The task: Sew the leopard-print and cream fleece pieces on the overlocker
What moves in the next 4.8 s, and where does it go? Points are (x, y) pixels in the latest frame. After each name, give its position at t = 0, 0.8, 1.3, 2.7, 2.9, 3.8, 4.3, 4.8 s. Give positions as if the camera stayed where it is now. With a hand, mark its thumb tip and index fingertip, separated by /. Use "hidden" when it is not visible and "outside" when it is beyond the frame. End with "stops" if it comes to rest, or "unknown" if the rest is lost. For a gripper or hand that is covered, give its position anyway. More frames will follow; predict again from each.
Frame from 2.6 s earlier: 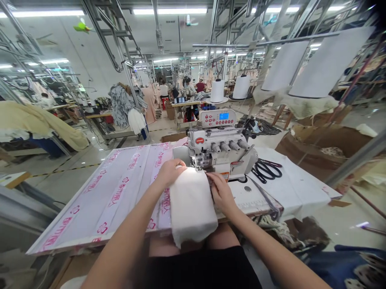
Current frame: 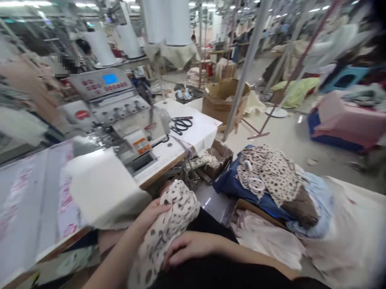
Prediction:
leopard-print fleece piece with white-trimmed ears: (168, 223) (150, 238) (168, 212) (168, 218) (171, 219) (175, 199) (170, 204) (171, 205)
left hand: (173, 207)/(175, 203) (174, 272)/outside (143, 228)/(145, 216) (153, 231)/(156, 229) (154, 224)/(159, 227) (153, 200)/(153, 188) (151, 209)/(152, 199) (152, 209)/(156, 200)

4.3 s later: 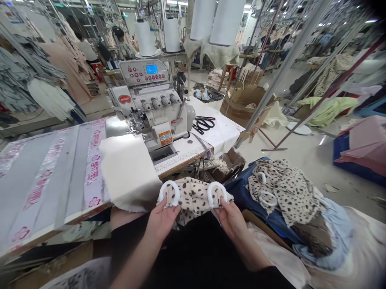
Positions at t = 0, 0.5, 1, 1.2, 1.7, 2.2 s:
leopard-print fleece piece with white-trimmed ears: (193, 197) (194, 199) (191, 194) (192, 194) (191, 195) (184, 198)
left hand: (167, 197)/(169, 189) (169, 198)/(173, 191) (168, 194)/(172, 188) (166, 192)/(172, 186) (168, 191)/(174, 186) (186, 206)/(191, 197)
right hand: (221, 198)/(222, 190) (221, 200)/(220, 192) (218, 197)/(216, 189) (221, 195)/(216, 190) (223, 203)/(223, 197) (195, 207)/(187, 188)

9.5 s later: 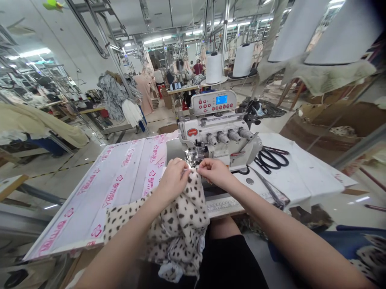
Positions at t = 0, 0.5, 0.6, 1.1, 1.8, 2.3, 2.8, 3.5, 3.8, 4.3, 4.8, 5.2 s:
cream fleece piece: hidden hidden hidden hidden (165, 171) (181, 168) (174, 169) (211, 230) (210, 223) (209, 212) (203, 207) (197, 224)
leopard-print fleece piece with white-trimmed ears: (176, 225) (177, 223) (177, 223) (176, 218) (179, 223) (179, 221) (182, 218) (178, 210) (174, 210) (173, 205) (171, 200) (164, 200)
left hand: (189, 169)/(189, 173) (187, 165)/(186, 168) (187, 165)/(186, 168) (185, 163)/(184, 167) (189, 171)/(191, 173) (187, 176)/(193, 172) (188, 179)/(194, 171) (182, 161)/(186, 162) (179, 154)/(182, 151) (175, 141)/(179, 134) (143, 200)/(144, 198) (158, 219)/(157, 206)
right hand: (198, 171)/(201, 172) (200, 167)/(200, 169) (200, 167)/(200, 170) (200, 166)/(201, 168) (201, 212)/(200, 202) (203, 208)/(204, 196) (205, 225)/(217, 234) (201, 209)/(210, 215) (199, 204)/(207, 209) (197, 187)/(204, 192) (197, 227)/(194, 228) (193, 251)/(188, 237)

